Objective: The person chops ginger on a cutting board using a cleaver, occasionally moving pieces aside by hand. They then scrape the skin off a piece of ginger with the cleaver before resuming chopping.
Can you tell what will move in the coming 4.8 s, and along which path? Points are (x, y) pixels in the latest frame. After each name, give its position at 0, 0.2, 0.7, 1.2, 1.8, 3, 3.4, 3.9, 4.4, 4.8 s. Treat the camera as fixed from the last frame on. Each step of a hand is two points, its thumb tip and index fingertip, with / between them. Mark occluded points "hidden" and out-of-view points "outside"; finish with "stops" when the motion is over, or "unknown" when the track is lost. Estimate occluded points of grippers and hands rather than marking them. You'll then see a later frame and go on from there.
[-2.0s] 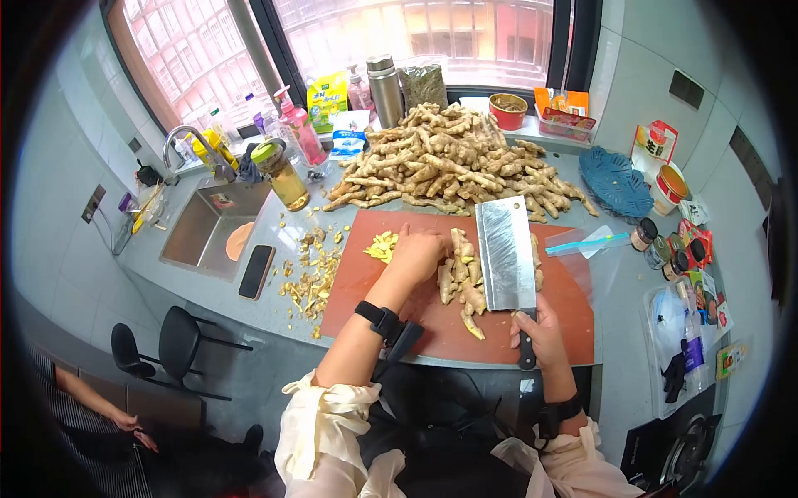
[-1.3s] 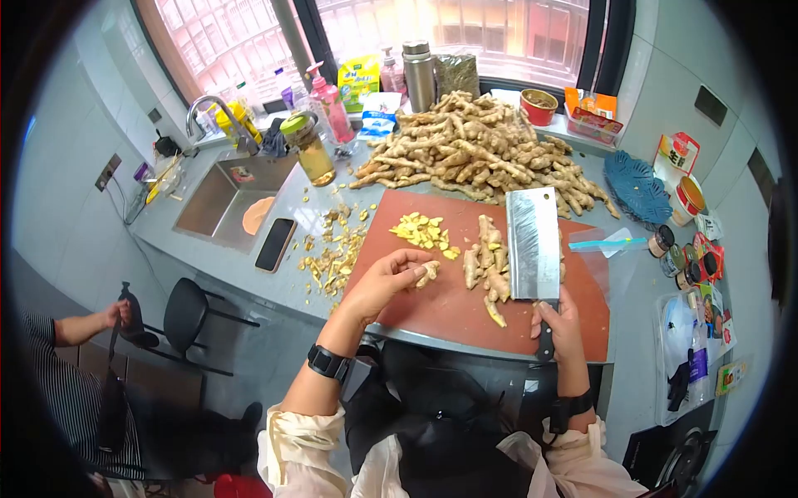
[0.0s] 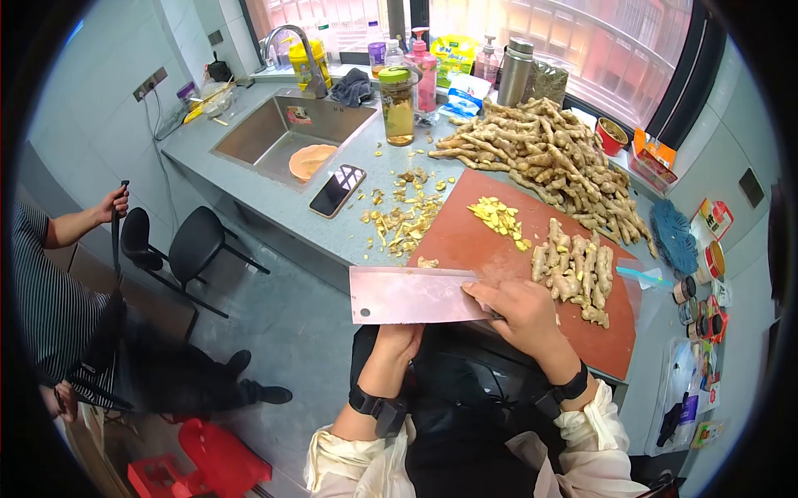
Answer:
steel cleaver with black handle: (426, 296) (416, 296) (403, 267) (393, 272) (413, 240) (392, 285) (393, 270) (394, 290) (406, 278) (398, 288)
small knob of ginger: (426, 265) (420, 265) hidden hidden (385, 258) hidden hidden hidden (386, 246) (392, 253)
left hand: (406, 280)/(417, 266) (402, 281)/(412, 268) (380, 275)/(389, 264) (363, 266)/(383, 254) (374, 267)/(384, 252) (356, 272)/(378, 261) (361, 262)/(380, 247) (361, 271)/(387, 253) (367, 267)/(379, 247) (369, 268)/(386, 249)
right hand: (488, 313)/(469, 286) (475, 309)/(456, 285) (458, 275)/(436, 255) (445, 282)/(427, 257) (469, 267)/(446, 238) (447, 279)/(421, 262) (448, 276)/(426, 252) (450, 285)/(426, 267) (461, 283)/(439, 258) (457, 288)/(434, 267)

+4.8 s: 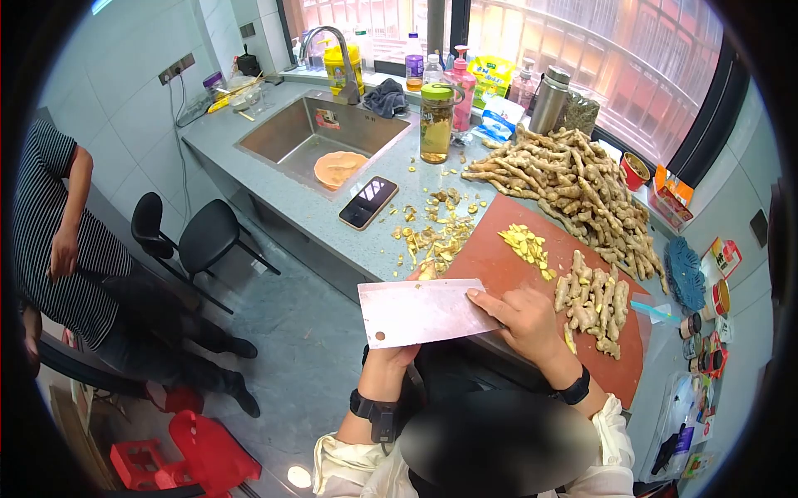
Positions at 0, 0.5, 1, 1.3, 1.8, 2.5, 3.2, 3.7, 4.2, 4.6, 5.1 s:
steel cleaver with black handle: (434, 311) (436, 307) (429, 313) (426, 306) (420, 292) (435, 282) (423, 310) (412, 311) (412, 306) (412, 301) (418, 287)
small knob of ginger: (428, 274) (428, 276) (429, 277) hidden hidden hidden (417, 275) (410, 274) stops
left hand: (404, 288)/(420, 269) (403, 292)/(406, 277) (403, 292)/(414, 276) (399, 290)/(407, 274) (400, 286)/(400, 275) (410, 282)/(402, 264) (403, 296)/(403, 273) (394, 293)/(394, 271) (396, 291)/(391, 275) (396, 289)/(385, 275) (404, 296)/(386, 285)
right hand: (490, 315)/(473, 294) (491, 318)/(479, 290) (482, 323)/(469, 295) (482, 311)/(465, 288) (478, 304)/(461, 283) (494, 309)/(475, 278) (482, 318)/(464, 296) (472, 317)/(453, 294) (469, 309)/(451, 287) (469, 308)/(452, 286) (469, 299)/(453, 278)

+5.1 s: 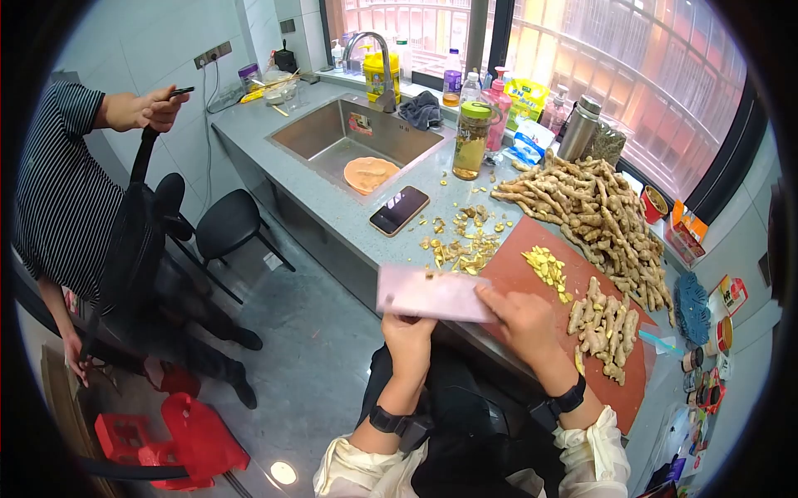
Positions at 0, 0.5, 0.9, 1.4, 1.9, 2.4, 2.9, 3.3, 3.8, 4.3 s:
steel cleaver with black handle: (446, 296) (446, 303) (506, 262) (575, 297) (593, 305) (579, 284) (584, 293) (563, 305) (556, 300) (547, 300)
small knob of ginger: (436, 284) (439, 289) (442, 294) (523, 324) (538, 324) (539, 323) (540, 322) (533, 309) stops
left hand: (431, 304)/(414, 292) (419, 302)/(406, 286) (435, 296)/(434, 287) (523, 308)/(515, 315) (535, 312)/(526, 296) (524, 262)/(548, 277) (530, 328)/(534, 310) (527, 316)/(530, 307) stops
right hand: (493, 312)/(481, 291) (497, 318)/(483, 297) (520, 313)/(515, 302) (582, 346)/(579, 334) (592, 351)/(588, 338) (583, 336)/(575, 316) (590, 338)/(586, 326) (582, 350)/(579, 329) (582, 341)/(585, 326) (573, 343)/(580, 330)

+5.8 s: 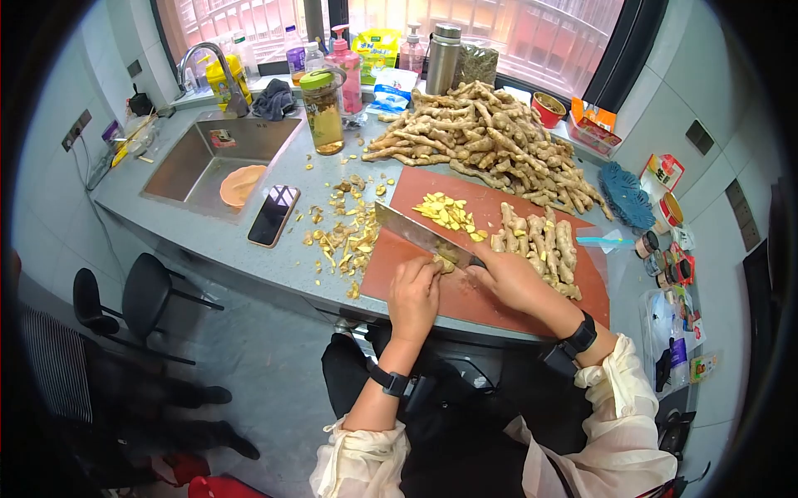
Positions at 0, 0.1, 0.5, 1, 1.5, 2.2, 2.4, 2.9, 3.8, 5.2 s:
steel cleaver with black handle: (429, 240) (435, 237) (444, 243) (434, 238) (449, 248) (449, 245) (447, 246) (439, 245) (447, 245) (451, 245)
right hand: (472, 275)/(479, 259) (475, 272)/(482, 256) (488, 276)/(494, 257) (475, 274)/(485, 259) (488, 284)/(498, 268) (493, 282)/(497, 261) (493, 282)/(498, 261) (484, 282)/(491, 264) (492, 280)/(492, 259) (497, 283)/(499, 263)

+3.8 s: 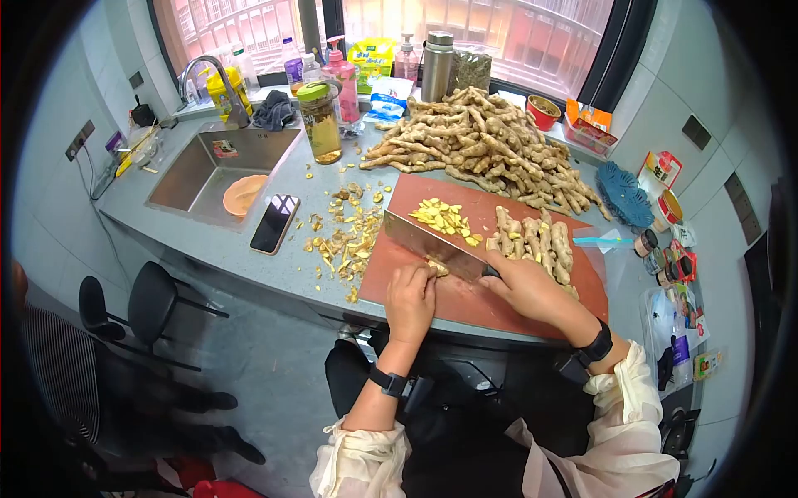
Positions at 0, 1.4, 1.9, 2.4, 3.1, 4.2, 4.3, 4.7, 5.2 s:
steel cleaver with black handle: (440, 249) (445, 249) (440, 253) (432, 254) (435, 242) (425, 248) (434, 251) (421, 246) (450, 254)
right hand: (485, 283)/(486, 261) (490, 285)/(493, 266) (487, 287)/(495, 270) (476, 287)/(484, 270) (480, 278)/(483, 258) (469, 285)/(478, 269) (477, 288)/(487, 271) (463, 282)/(472, 267) (493, 290)/(499, 272)

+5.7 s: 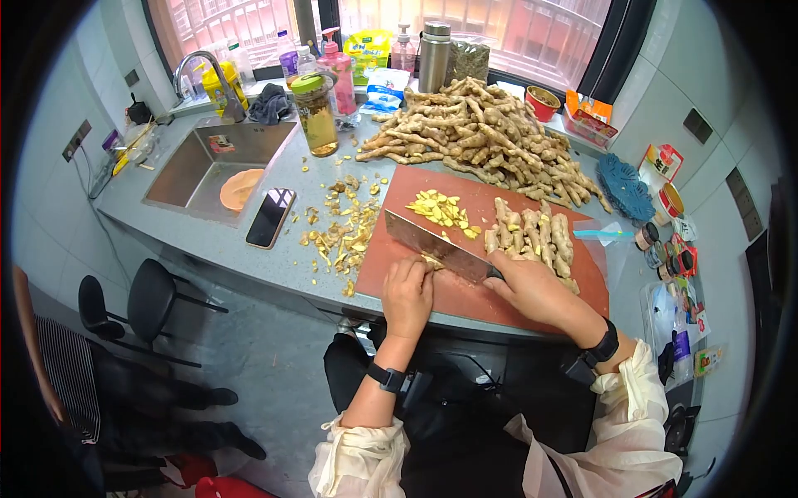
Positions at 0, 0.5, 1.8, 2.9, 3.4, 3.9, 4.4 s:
steel cleaver with black handle: (441, 249) (432, 248) (435, 238) (433, 246) (442, 250) (438, 247) (420, 244)
right hand: (489, 285)/(496, 267) (477, 283)/(487, 265) (480, 277)/(476, 248) (480, 282)/(483, 260) (485, 286)/(491, 268) (486, 285)/(491, 265) (466, 280)/(477, 264)

